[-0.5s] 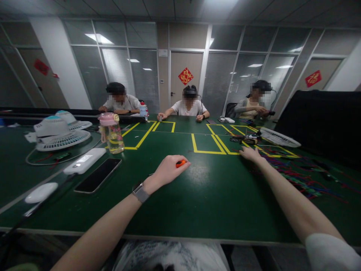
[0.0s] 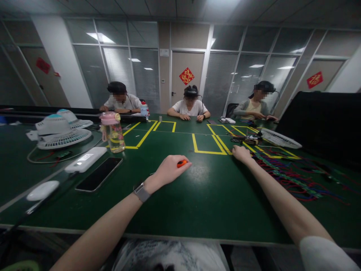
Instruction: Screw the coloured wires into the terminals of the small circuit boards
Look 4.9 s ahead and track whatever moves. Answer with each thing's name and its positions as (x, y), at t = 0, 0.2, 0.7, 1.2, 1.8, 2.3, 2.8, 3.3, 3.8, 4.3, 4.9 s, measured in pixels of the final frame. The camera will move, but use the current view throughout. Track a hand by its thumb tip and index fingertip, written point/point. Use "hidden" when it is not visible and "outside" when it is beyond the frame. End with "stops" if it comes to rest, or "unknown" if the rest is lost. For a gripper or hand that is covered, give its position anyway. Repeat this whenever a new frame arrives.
orange and black screwdriver: (182, 163) (182, 163) (182, 164) (180, 160) (175, 149) (182, 160) (182, 161) (182, 161) (184, 163) (187, 165) (186, 162)
small circuit board with coloured wires: hidden hidden (214, 154) (194, 161) (186, 181) (185, 185) stops
left hand: (192, 164)/(191, 166) (192, 164)/(191, 167) (192, 164)/(191, 167) (189, 160)/(189, 162) (177, 145)/(184, 145) (184, 148)/(182, 144) (186, 150)/(183, 146) (186, 151)/(183, 147) (188, 154)/(190, 147) (196, 161)/(196, 153) (191, 148)/(196, 147)
right hand: (233, 150)/(234, 150) (231, 149)/(232, 151) (216, 154)/(215, 155) (201, 168)/(193, 167) (192, 183)/(188, 173) (185, 189)/(186, 179) (186, 189)/(186, 182) (186, 189)/(186, 183) (185, 188)/(183, 184) (186, 189)/(182, 183) (186, 189)/(184, 188)

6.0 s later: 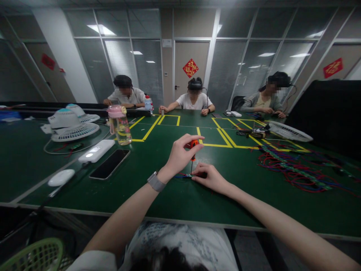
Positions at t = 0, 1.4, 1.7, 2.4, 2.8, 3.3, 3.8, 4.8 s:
left hand: (203, 145)/(206, 139) (201, 144)/(203, 141) (200, 142)/(204, 137) (196, 140)/(204, 139) stops

